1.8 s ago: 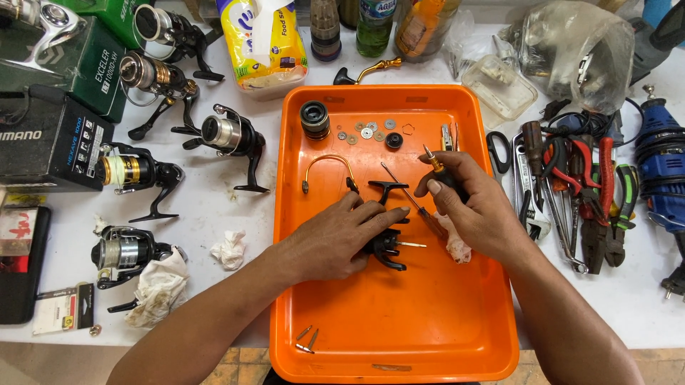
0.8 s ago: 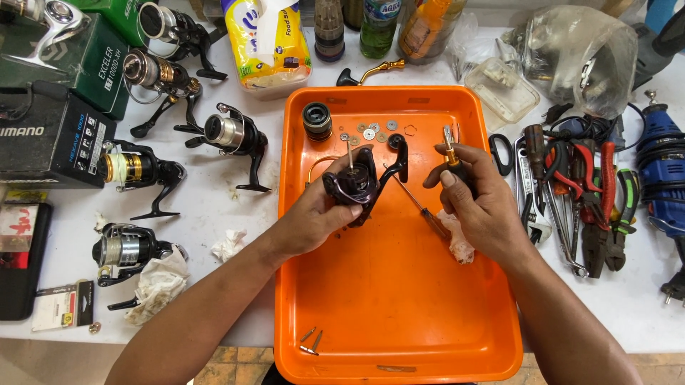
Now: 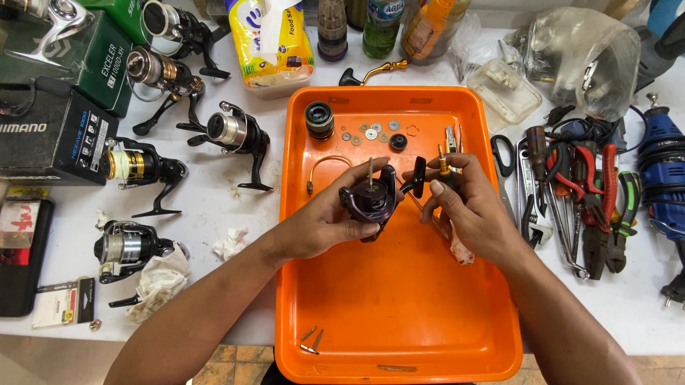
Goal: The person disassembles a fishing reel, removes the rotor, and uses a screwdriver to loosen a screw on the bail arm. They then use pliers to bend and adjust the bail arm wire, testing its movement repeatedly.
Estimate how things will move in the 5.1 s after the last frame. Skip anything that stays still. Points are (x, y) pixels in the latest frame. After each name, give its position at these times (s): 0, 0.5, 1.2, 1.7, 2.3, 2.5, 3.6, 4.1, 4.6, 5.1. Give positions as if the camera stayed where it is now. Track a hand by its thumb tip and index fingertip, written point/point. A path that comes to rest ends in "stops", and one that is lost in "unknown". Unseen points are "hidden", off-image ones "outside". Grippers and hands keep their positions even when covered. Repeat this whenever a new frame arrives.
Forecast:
black fishing reel body: (371, 202) (372, 208) (386, 265) stops
black and gold screwdriver: (447, 176) (447, 181) (435, 206) (434, 208) (360, 192) (360, 188) (410, 211) (425, 246) (424, 246) (410, 247)
gold wire bail arm: (330, 158) (330, 158) (340, 159) (338, 163) (323, 167) (325, 168) (341, 178) (346, 175) (332, 172) (325, 174)
left hand: (374, 230)/(382, 161) (364, 230)/(380, 171) (318, 154)/(333, 153) (306, 145)/(316, 157) (266, 145)/(290, 146) (269, 148)/(298, 152) (364, 225)/(367, 209) (358, 241)/(369, 226) (360, 238)/(370, 226) (364, 236)/(375, 228)
right hand: (436, 183)/(429, 163) (433, 188)/(424, 178) (426, 215)/(416, 209) (423, 216)/(424, 201) (353, 205)/(354, 185) (358, 196)/(356, 187) (401, 223)/(388, 195) (409, 257)/(398, 232) (409, 255)/(396, 234) (412, 251)/(396, 231)

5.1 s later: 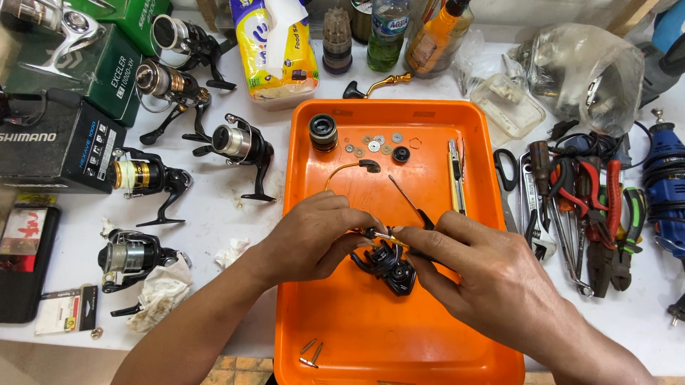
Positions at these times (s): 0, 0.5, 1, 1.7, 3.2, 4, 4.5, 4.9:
black and gold screwdriver: (412, 248) (424, 248) (402, 251) (388, 253) (422, 258) (455, 229) (456, 193) (418, 211)
gold wire bail arm: (331, 176) (330, 176) (326, 181) (325, 189) (326, 195) (374, 191) (386, 226) (395, 240)
left hand: (368, 238)/(379, 230) (368, 240)/(380, 228) (362, 244)/(373, 237) (361, 252)/(373, 245) (363, 252)/(370, 252) (358, 242)/(371, 230) (358, 259)/(376, 249) (358, 263)/(380, 258)
right hand: (414, 253)/(399, 233) (412, 256)/(395, 233) (404, 263)/(383, 238) (405, 262)/(379, 241) (403, 259)/(390, 247) (433, 234)/(429, 218) (435, 194)/(439, 189) (405, 210)/(406, 213)

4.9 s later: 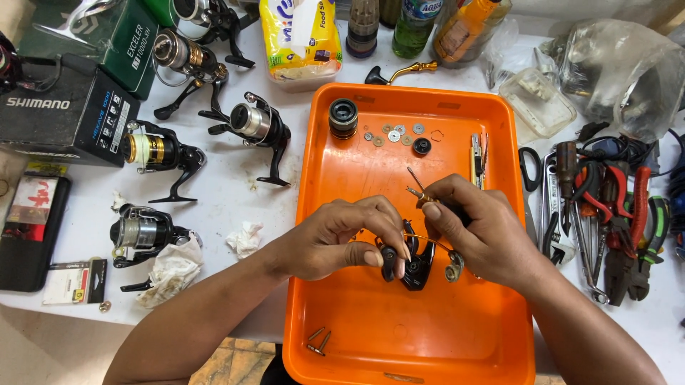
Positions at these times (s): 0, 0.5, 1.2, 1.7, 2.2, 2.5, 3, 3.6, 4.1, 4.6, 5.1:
black and gold screwdriver: (441, 209) (465, 200) (444, 227) (440, 229) (442, 230) (441, 232) (436, 233) (433, 228) (437, 230) (444, 230) (451, 224)
gold wire bail arm: (417, 237) (386, 205) (381, 196) (360, 199) (366, 209) (371, 215) (381, 230) (341, 200) (367, 239) (381, 271) (394, 289)
left hand: (382, 260)/(404, 255) (384, 237)/(394, 216) (397, 236)/(404, 216) (397, 238)/(409, 226) (399, 240)/(404, 240) (407, 246)/(410, 230) (401, 237)/(413, 216) (395, 238)/(404, 232) (398, 229)/(400, 211) (397, 229)/(415, 207) (389, 223)/(400, 202)
right hand: (428, 207)/(427, 210) (433, 207)/(446, 196) (421, 228)/(416, 231) (409, 237)/(413, 231) (414, 242)/(414, 230) (418, 239)/(414, 244) (412, 242)/(408, 235) (415, 234)/(405, 237) (412, 250)/(410, 237) (423, 245)/(413, 239) (434, 223)/(422, 208)

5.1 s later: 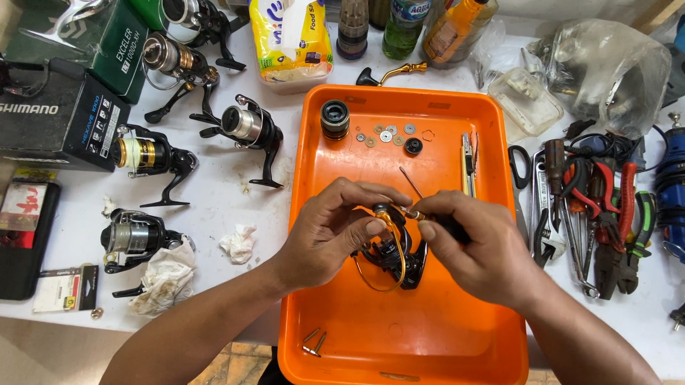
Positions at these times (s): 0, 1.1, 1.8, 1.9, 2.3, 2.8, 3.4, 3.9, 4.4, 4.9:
black and gold screwdriver: (441, 222) (443, 246) (443, 249) (439, 247) (453, 247) (445, 240) (428, 245) (424, 250) (427, 252) (429, 256)
gold wire bail arm: (385, 288) (412, 275) (410, 276) (410, 279) (417, 279) (384, 302) (381, 306) (376, 305) (373, 311) (370, 315)
left hand: (379, 223)/(390, 202) (379, 240)/(377, 222) (381, 244)/(379, 224) (379, 244)/(376, 223) (392, 240)/(390, 227) (380, 237)/(382, 216) (384, 242)/(389, 219) (382, 240)/(389, 228) (387, 250)/(390, 235) (389, 257)/(393, 241)
right hand: (424, 221)/(412, 207) (415, 243)/(409, 198) (413, 245)/(405, 207) (413, 244)/(402, 205) (423, 237)/(415, 202) (421, 245)/(417, 225) (424, 240)/(403, 221) (419, 245)/(398, 229) (431, 247)/(402, 236) (428, 254)/(405, 244)

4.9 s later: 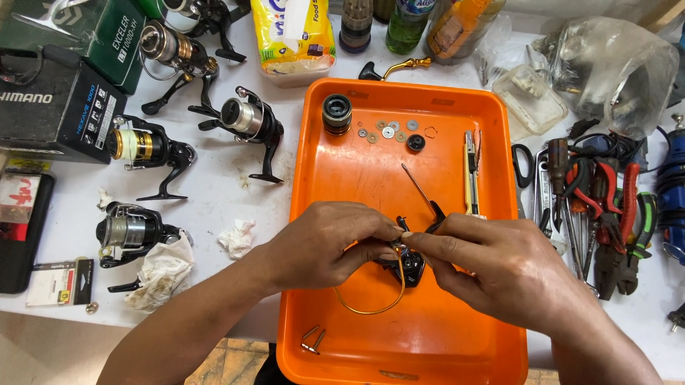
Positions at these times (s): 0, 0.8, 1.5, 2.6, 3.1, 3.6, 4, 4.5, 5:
black and gold screwdriver: (433, 255) (446, 231) (443, 235) (431, 237) (426, 244) (425, 242) (423, 242) (415, 243) (424, 245)
gold wire bail arm: (374, 312) (380, 308) (384, 321) (356, 303) (364, 311) (363, 308) (366, 312) (379, 303) (388, 311)
left hand: (393, 254)/(398, 238) (391, 240)/(396, 222) (387, 237)/(390, 207) (390, 229)/(404, 246) (394, 241)/(394, 257) (394, 244)/(400, 255) (394, 242)/(392, 258) (392, 240)/(391, 249) (390, 247)/(368, 258)
right hand: (433, 252)/(409, 241) (438, 236)/(417, 220) (419, 241)/(406, 217) (419, 234)/(394, 200) (421, 242)/(393, 208) (425, 244)/(392, 211) (419, 246)/(391, 211) (411, 243)/(391, 211) (406, 252)/(389, 218)

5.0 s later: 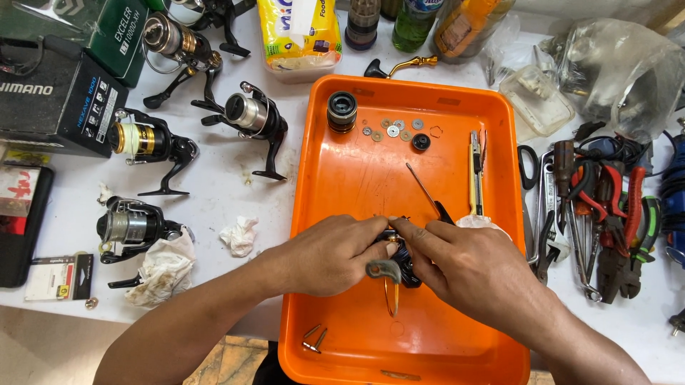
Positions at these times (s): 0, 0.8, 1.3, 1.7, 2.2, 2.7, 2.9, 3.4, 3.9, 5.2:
black and gold screwdriver: (430, 244) (446, 247) hidden hidden hidden hidden hidden hidden (457, 233) (459, 243)
gold wire bail arm: (393, 310) (388, 319) (405, 320) (406, 321) (407, 314) (402, 317) (405, 316) (407, 314) (420, 305) (429, 316)
left hand: (395, 246)/(373, 256) (401, 254)/(378, 261) (402, 250)/(376, 257) (399, 249)/(380, 254) (395, 248)/(376, 250) (395, 250)/(376, 258) (396, 250)/(376, 259) (398, 251)/(380, 259) (403, 230)/(386, 249) (407, 232)/(422, 234)
right hand: (411, 251)/(395, 217) (432, 250)/(417, 221) (413, 253)/(405, 223) (412, 252)/(402, 221) (414, 254)/(401, 224) (414, 262)/(402, 227) (415, 258)/(405, 230) (416, 265)/(406, 227) (435, 237)/(424, 218) (424, 246)/(439, 260)

